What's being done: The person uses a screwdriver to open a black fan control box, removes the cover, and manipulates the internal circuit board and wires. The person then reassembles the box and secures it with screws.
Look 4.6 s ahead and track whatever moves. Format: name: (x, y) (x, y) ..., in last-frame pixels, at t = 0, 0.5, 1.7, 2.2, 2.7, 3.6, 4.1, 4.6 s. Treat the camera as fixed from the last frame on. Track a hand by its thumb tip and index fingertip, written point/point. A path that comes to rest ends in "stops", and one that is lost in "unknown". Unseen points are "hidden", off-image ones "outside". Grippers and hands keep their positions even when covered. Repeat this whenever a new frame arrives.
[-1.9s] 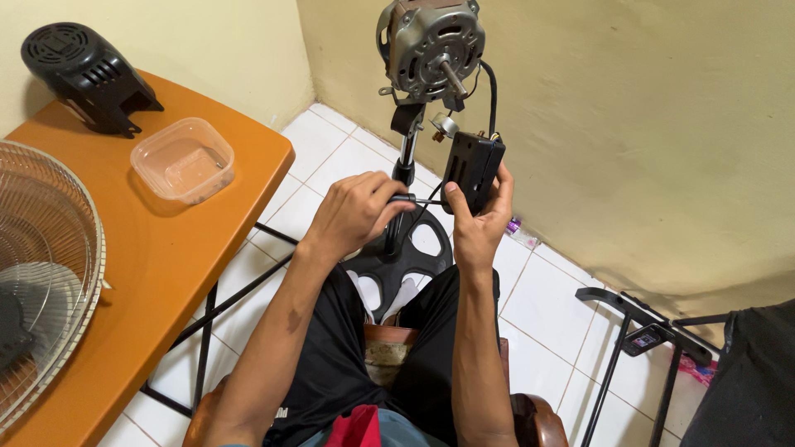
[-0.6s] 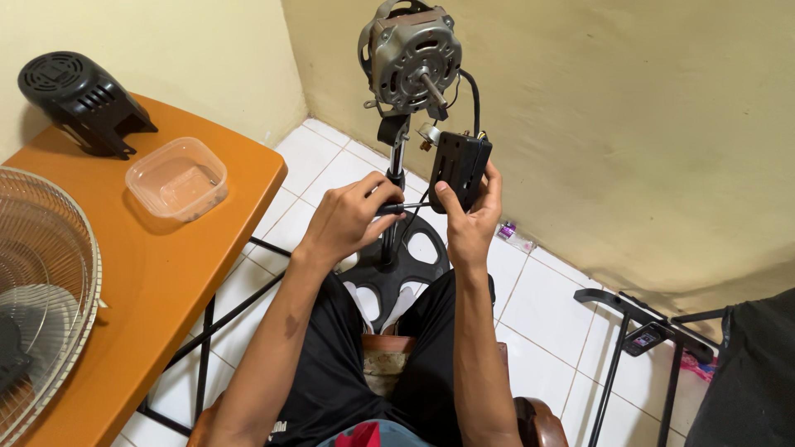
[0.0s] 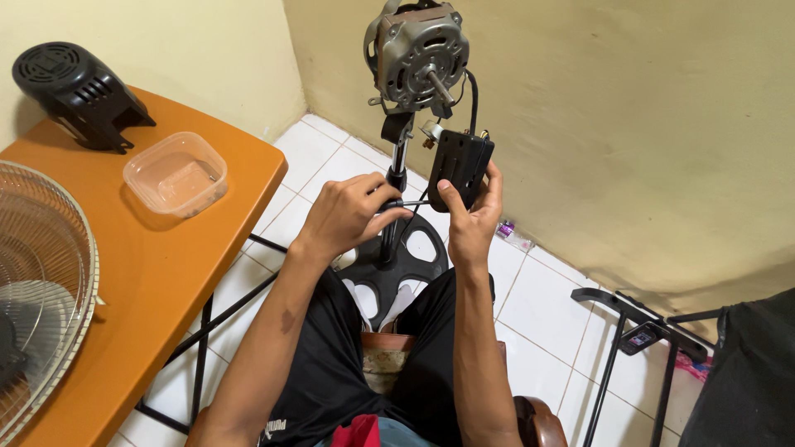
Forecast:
black-handled screwdriver: (395, 204) (413, 197) (423, 193) (407, 196) (354, 200) (234, 191) (198, 170) (193, 170)
black control box with circuit board: (473, 173) (488, 170) (497, 170) (477, 173) (423, 175) (325, 160) (284, 122) (248, 116)
black control box cover: (453, 169) (466, 165) (477, 166) (458, 169) (406, 175) (303, 164) (263, 126) (231, 121)
left hand: (408, 216)/(390, 197) (425, 207)/(406, 195) (431, 196)/(410, 191) (417, 204)/(398, 186) (366, 216)/(353, 204) (247, 198)/(257, 186) (216, 175)/(204, 162) (203, 186)/(191, 161)
right hand: (443, 182)/(475, 153) (463, 174)/(491, 148) (471, 174)/(500, 149) (451, 179)/(480, 151) (398, 185)/(423, 154) (297, 176)/(322, 142) (255, 136)/(282, 103) (221, 133)/(242, 96)

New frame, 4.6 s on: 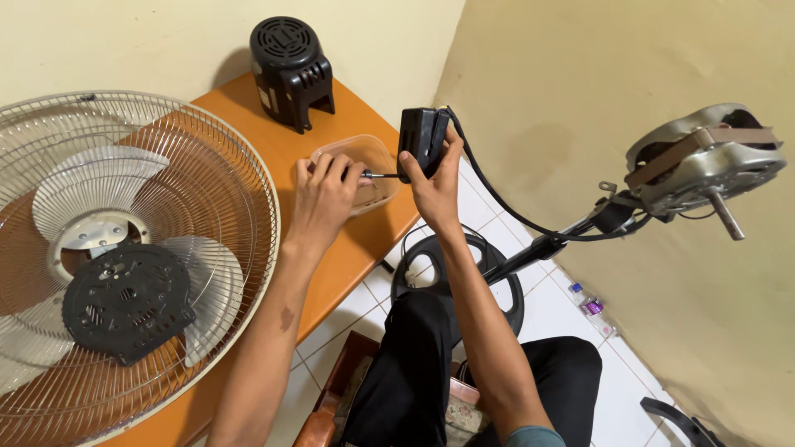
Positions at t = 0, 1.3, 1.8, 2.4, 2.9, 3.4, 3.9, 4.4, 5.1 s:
black control box with circuit board: (435, 143) (408, 138) (408, 140) (418, 143) (420, 146) (418, 147) (418, 147) (418, 146) (406, 146)
black control box cover: (416, 142) (398, 143) (400, 146) (406, 146) (406, 148) (404, 149) (404, 149) (400, 147) (394, 149)
left hand: (359, 191)/(358, 165) (368, 190)/(358, 174) (367, 189)/(355, 177) (363, 189)/(357, 176) (361, 188)/(357, 176) (346, 190)/(356, 175) (364, 195)/(356, 175) (361, 190)/(351, 180) (361, 191)/(349, 182)
right hand: (404, 150)/(436, 120) (386, 154)/(416, 120) (392, 152)/(419, 121) (400, 150)/(424, 124) (401, 150)/(425, 125) (400, 152)/(423, 126) (397, 152)/(423, 125) (391, 153)/(418, 124) (386, 155)/(412, 127)

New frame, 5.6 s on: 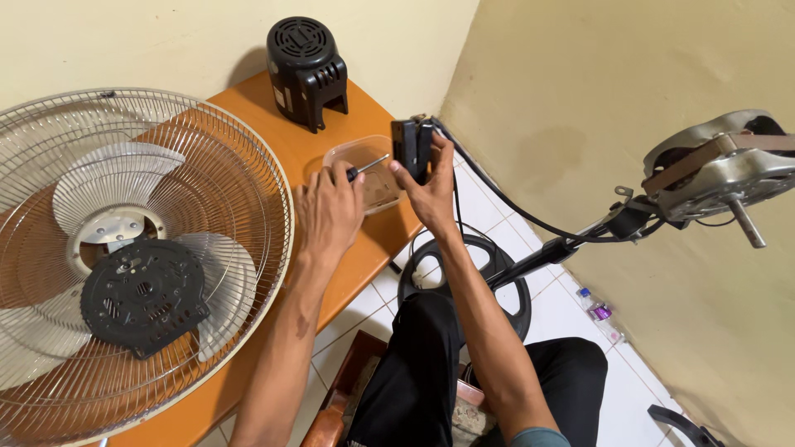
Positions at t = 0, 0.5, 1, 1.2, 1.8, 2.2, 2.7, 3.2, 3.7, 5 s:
black-handled screwdriver: (355, 171) (381, 168) (374, 162) (373, 165) (382, 173) (383, 177) (380, 177) (363, 190) (360, 199) (351, 193)
black control box with circuit board: (424, 150) (430, 150) (428, 159) (426, 159) (440, 170) (431, 173) (420, 177) stops
black control box cover: (404, 149) (406, 145) (389, 143) (379, 146) (385, 156) (386, 162) (386, 155) (374, 151) (377, 158) (381, 162)
left hand: (360, 178)/(346, 178) (414, 183)/(385, 144) (396, 170)/(366, 130) (384, 174)/(354, 132) (392, 183)/(370, 153) (392, 190)/(367, 160) (391, 188)/(364, 152) (355, 200)/(345, 185) (354, 211)/(350, 205) (370, 190)/(363, 183)
right hand: (390, 162)/(422, 133) (406, 155)/(429, 131) (414, 150)/(430, 132) (411, 149)/(429, 133) (442, 150)/(454, 143) (423, 177)/(439, 182) (405, 162)/(405, 158) (390, 175)/(389, 160) (396, 174)/(387, 160) (387, 180)/(393, 158)

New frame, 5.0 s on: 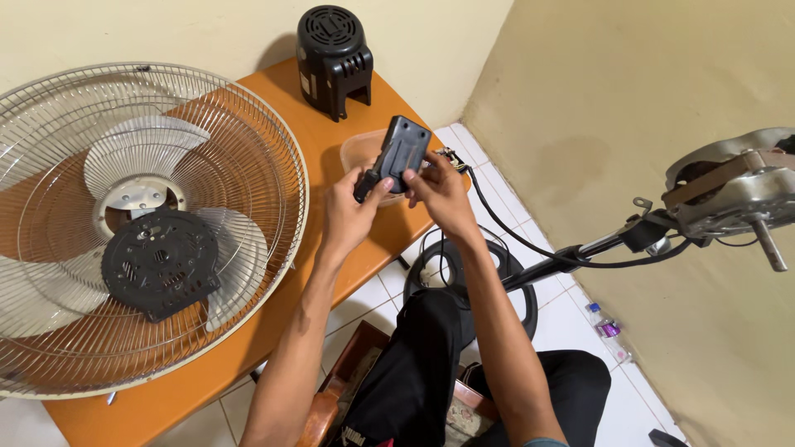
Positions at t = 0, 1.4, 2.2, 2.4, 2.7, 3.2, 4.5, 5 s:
black-handled screwdriver: (369, 181) hidden (335, 145) (327, 128) (333, 106) (340, 108) (364, 146) (404, 137)
black control box with circuit board: (450, 163) (450, 163) (450, 163) (450, 163) (450, 163) (450, 163) (435, 171) (449, 163)
black control box cover: (401, 153) (366, 141) (365, 141) (361, 132) (369, 116) (375, 115) (372, 121) (372, 121)
left hand: (389, 180)/(382, 173) (326, 178)/(346, 152) (346, 157)/(337, 152) (333, 144)/(326, 154) (342, 122)/(335, 122) (350, 117)/(345, 117) (364, 159)/(358, 143) (402, 147)/(393, 145)
right hand: (406, 172)/(414, 150) (289, 192)/(304, 171) (379, 143)/(396, 123) (384, 130)/(390, 115) (397, 119)/(403, 113) (402, 118)/(407, 122) (431, 155)/(435, 153) (450, 158)/(449, 153)

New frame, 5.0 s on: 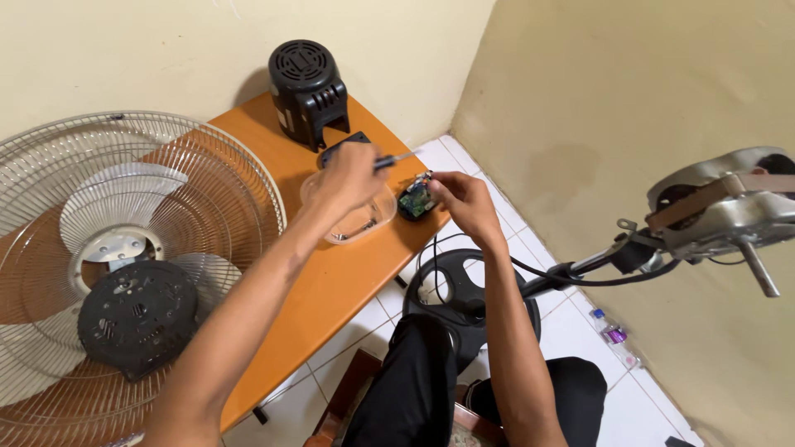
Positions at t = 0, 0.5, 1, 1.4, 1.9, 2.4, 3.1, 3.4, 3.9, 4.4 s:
black-handled screwdriver: (385, 163) (479, 183) (473, 183) (463, 189) (441, 182) (438, 189) (402, 212) (444, 217) (553, 269) (745, 292)
black control box with circuit board: (419, 197) (443, 190) (438, 192) (432, 184) (417, 176) (413, 177) (409, 183) stops
metal fan motor on stand: (728, 205) (728, 205) (728, 205) (728, 205) (728, 205) (728, 205) (728, 205) (728, 205) (728, 205) (697, 193)
left hand: (383, 173)/(375, 171) (428, 206)/(423, 175) (425, 216)/(406, 186) (418, 208)/(399, 182) (409, 200)/(388, 177) (409, 200)/(385, 157) (375, 228)/(364, 206) (425, 213)/(422, 197) (561, 256)/(555, 253) (694, 203)/(662, 124)
right hand: (430, 182)/(430, 175) (463, 177)/(465, 173) (454, 180)/(457, 179) (442, 189)/(445, 183) (419, 182)/(434, 172) (420, 182)/(432, 160) (383, 212)/(389, 193) (431, 218)/(431, 215) (538, 273)/(540, 258) (716, 281)/(707, 276)

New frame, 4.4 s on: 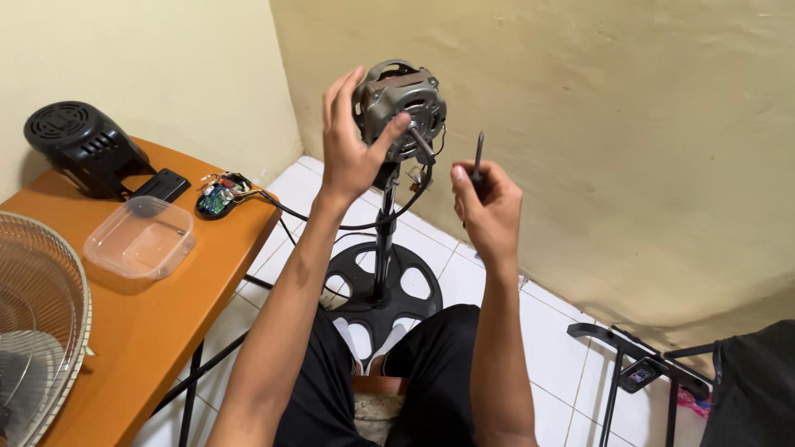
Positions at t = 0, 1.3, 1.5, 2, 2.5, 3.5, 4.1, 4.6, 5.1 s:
black-handled screwdriver: (478, 171) (440, 174) (382, 221) (298, 228) (265, 193) (309, 208) (330, 227) stops
black control box with circuit board: (220, 196) (220, 196) (220, 196) (220, 196) (232, 191) (259, 205) (269, 208) (285, 209) (280, 209)
left hand: (406, 118)/(356, 67) (349, 150)/(351, 130) (285, 195)/(283, 179) (261, 229)/(252, 215) (254, 225)/(229, 197) (274, 221)/(261, 196) (266, 207)/(270, 191) (276, 212)/(281, 193) (272, 214)/(276, 192)
right hand: (456, 171)/(454, 171) (416, 162)/(448, 142) (371, 208)/(371, 197) (285, 232)/(291, 216) (248, 199)/(261, 164) (284, 205)/(295, 197) (306, 233)/(312, 222) (312, 226)/(318, 220) (307, 242)/(313, 233)

